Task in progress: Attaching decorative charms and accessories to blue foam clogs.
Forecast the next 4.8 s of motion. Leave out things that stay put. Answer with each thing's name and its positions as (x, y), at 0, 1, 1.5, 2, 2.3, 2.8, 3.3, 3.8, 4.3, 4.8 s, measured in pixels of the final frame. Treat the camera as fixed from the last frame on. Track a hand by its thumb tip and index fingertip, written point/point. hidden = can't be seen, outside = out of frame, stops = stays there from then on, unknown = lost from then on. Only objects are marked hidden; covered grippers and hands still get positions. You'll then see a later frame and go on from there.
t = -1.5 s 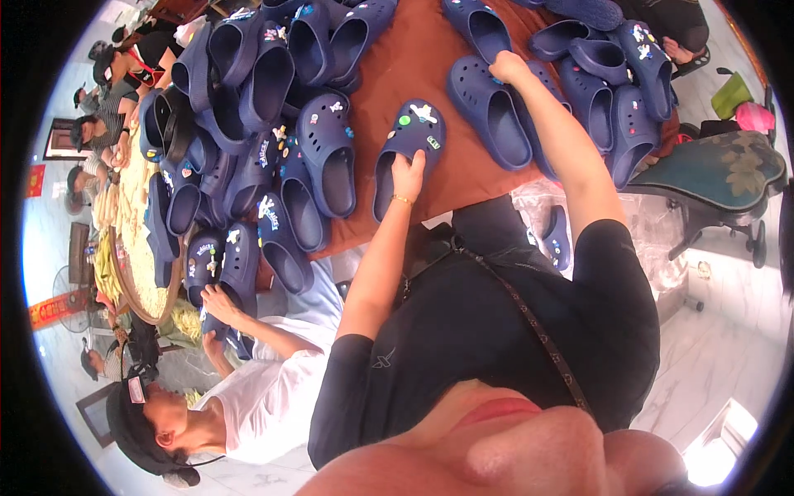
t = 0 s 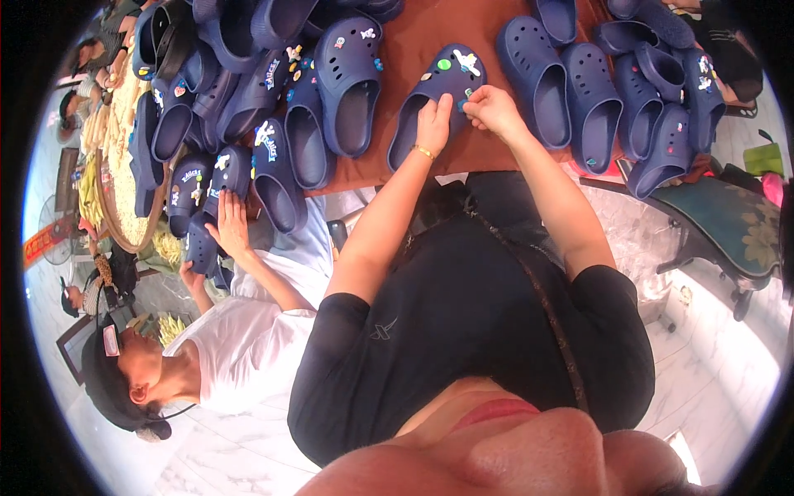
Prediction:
blue clog with green and white charms: (434, 105) (431, 105) (430, 106) (430, 108) (434, 109) (427, 107) (431, 109) (430, 114) (308, 47) (289, 68)
round green charm: (444, 64) (437, 66) (441, 67) (442, 66) (445, 68) (439, 64) (441, 66) (441, 69) outside (313, 45)
small teal charm: (463, 107) hidden hidden hidden hidden hidden (458, 109) (414, 99) (364, 91) (312, 87)
left hand: (446, 96)/(447, 108) (463, 104)/(449, 107) (461, 107)/(445, 117) (462, 105)/(450, 116) (466, 107)/(451, 118) (461, 106)/(446, 122) (447, 107)/(446, 129) (466, 110)/(452, 119) (332, 61)/(311, 70) (301, 91)/(275, 92)
right hand: (463, 106)/(470, 107) (460, 117)/(461, 118) (463, 115)/(464, 120) (467, 115)/(471, 119) (471, 115)/(473, 117) (465, 109)/(459, 100) (461, 113)/(461, 101) (475, 106)/(476, 101) (503, 112)/(504, 110) (550, 81)/(550, 80)

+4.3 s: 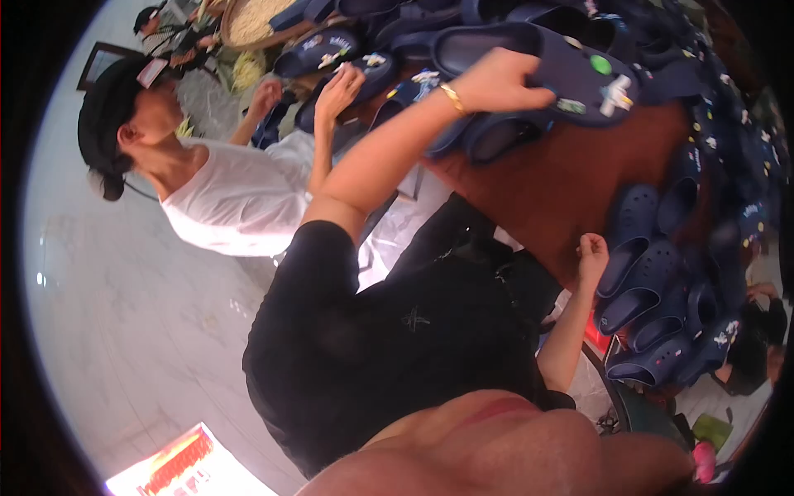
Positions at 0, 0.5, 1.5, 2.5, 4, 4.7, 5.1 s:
blue clog with green and white charms: (540, 72) (505, 64) (514, 69) stops
blue clog with lettering and flower charms: (681, 188) (681, 188) (674, 180) (677, 176) (555, 196) stops
plain blue clog with teal spot inside: (643, 285) (643, 285) (643, 285) (643, 285) (645, 282) (657, 217) (657, 217)
blue clog with a few charms: (702, 310) (702, 310) (702, 310) (702, 310) (702, 310) (702, 310) (679, 313)
round green charm: (600, 64) (539, 71) (549, 77) stops
small teal charm: (527, 133) (502, 91) stops
left hand: (550, 101)/(527, 87) (494, 86)/(476, 65) (508, 169)/(516, 157) (521, 193)/(528, 177) (537, 192)/(545, 167) stops
right hand: (584, 238)/(586, 237) (634, 249)/(635, 249) (674, 212)/(677, 214) (659, 217)/(651, 220) (642, 297)/(658, 304) (691, 280)/(701, 287) (697, 296)/(707, 303)

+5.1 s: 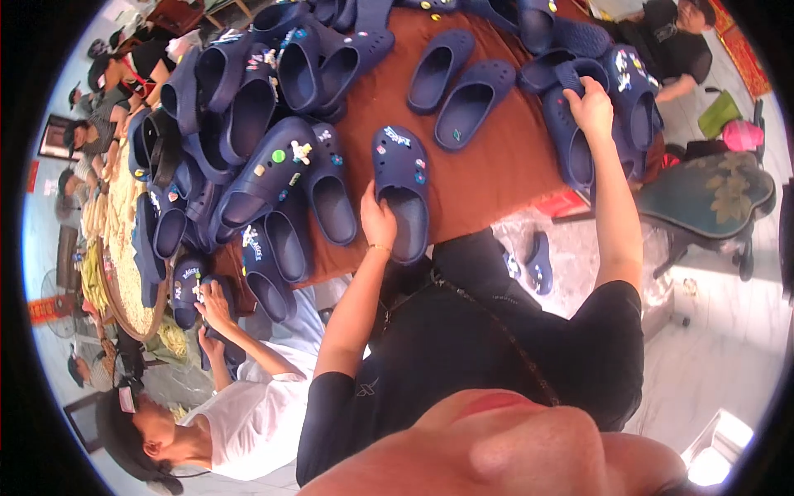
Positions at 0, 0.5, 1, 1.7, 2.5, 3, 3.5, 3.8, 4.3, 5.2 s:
blue clog with a few charms: (573, 124) (517, 160) (514, 154) stops
white long-eared bunny charm: hidden (509, 128) (484, 128) (448, 130) (387, 175) (378, 176) (384, 172) stops
white and yellow bunny charm: hidden hidden hidden hidden hidden hidden hidden (451, 114) (416, 139) (425, 126)
left hand: (384, 203)/(373, 184) (384, 203)/(372, 184) (424, 216)/(413, 199) (404, 177)/(404, 171) (423, 188)/(417, 186) (424, 187)/(416, 180) (424, 188)/(416, 183) (427, 187)/(419, 182) stops
right hand: (569, 94)/(582, 85) (534, 223)/(528, 217) (506, 123)/(515, 117) (453, 135)/(455, 131) (388, 173)/(398, 165) (531, 111)/(544, 108) (527, 110)/(538, 111) (458, 117)/(462, 117) (418, 141)/(421, 136) (422, 132)/(426, 124)

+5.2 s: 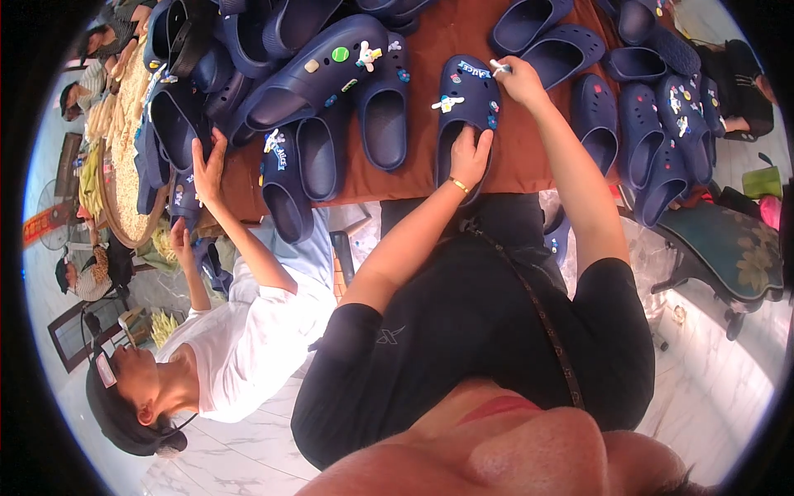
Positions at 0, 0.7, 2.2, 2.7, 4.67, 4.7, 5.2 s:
blue clog with lettering and flower charms: (468, 124) (466, 125) (477, 125) (475, 128) (319, 1) outside (330, 15)
blue clog with a few charms: (594, 125) (594, 125) (594, 125) (594, 125) (602, 140) (600, 141) (571, 121)
white and yellow bunny charm: (500, 67) (485, 86) (504, 91) (507, 95) outside outside outside
small red charm: (597, 88) (597, 88) hidden (480, 81) hidden hidden hidden
left hand: (490, 132)/(481, 129) (490, 133)/(482, 131) (498, 137)/(486, 145) (502, 138)/(490, 146) (302, 39)/(281, 6) (302, 41)/(280, 7) (457, 117)/(458, 82)
right hand: (496, 73)/(500, 66) (484, 85)/(495, 81) (582, 81)/(594, 81) (485, 81)/(488, 80) (605, 140)/(623, 134) (601, 146)/(621, 139) (567, 153)/(574, 148)

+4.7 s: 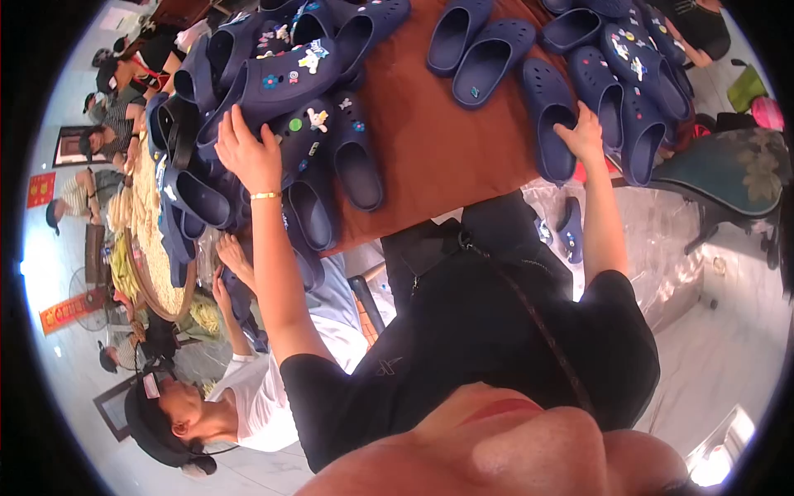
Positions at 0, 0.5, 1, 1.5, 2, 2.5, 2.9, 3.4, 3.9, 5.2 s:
blue clog with a few charms: (551, 119) (509, 111) (444, 146) (437, 148) (436, 146) (432, 152) stops
blue clog with many charms: (645, 68) (645, 68) (645, 66) (653, 74) (550, 131) (537, 111) stops
white and blue cartoon charm: hidden hidden hidden hidden (536, 123) (523, 126) (512, 129) (500, 132) (455, 126) (456, 126)
left hand: (264, 125)/(238, 105) (399, 148)/(385, 119) (436, 166)/(440, 137) (434, 174)/(438, 143) (454, 140)/(445, 140) (446, 145)/(450, 159) (454, 146)/(454, 157) (449, 142)/(451, 146) (449, 146)/(453, 152) (458, 135)/(458, 136)
right hand: (563, 123)/(581, 109) (530, 144)/(537, 136) (625, 73)/(638, 70) (646, 69)/(655, 72) (547, 137)/(559, 141) (545, 118)/(551, 102) (540, 104)/(544, 104) (500, 137)/(501, 129) (460, 123)/(461, 124) (534, 80)/(542, 78)

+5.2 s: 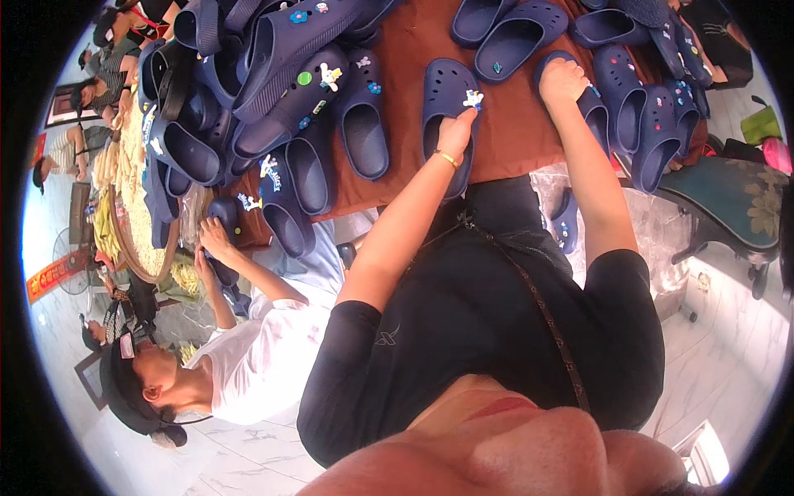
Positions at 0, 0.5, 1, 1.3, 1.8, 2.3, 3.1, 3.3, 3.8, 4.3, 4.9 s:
white cartoon charm: hidden (485, 72) (465, 75) (464, 76) (464, 75) (465, 75) (462, 73) (462, 73) (471, 84) (468, 82) (472, 94)
left hand: (475, 110)/(472, 110) (474, 119)/(474, 115) (476, 124)/(475, 114) (479, 123)/(473, 114) (466, 107)/(474, 96) (467, 112)/(474, 99) (467, 111)/(472, 98) (466, 112)/(471, 100) (467, 112)/(473, 105) (464, 109)/(473, 98) (459, 120)/(464, 115)
right hand: (558, 68)/(567, 67) (481, 74)/(488, 78) (465, 82)/(476, 75) (469, 80)/(478, 76) (467, 77)/(479, 76) (465, 78)/(478, 78) (462, 78)/(473, 76) (463, 77)/(472, 70) (475, 83)/(479, 86) (471, 81)/(484, 88) (475, 91)/(483, 85)

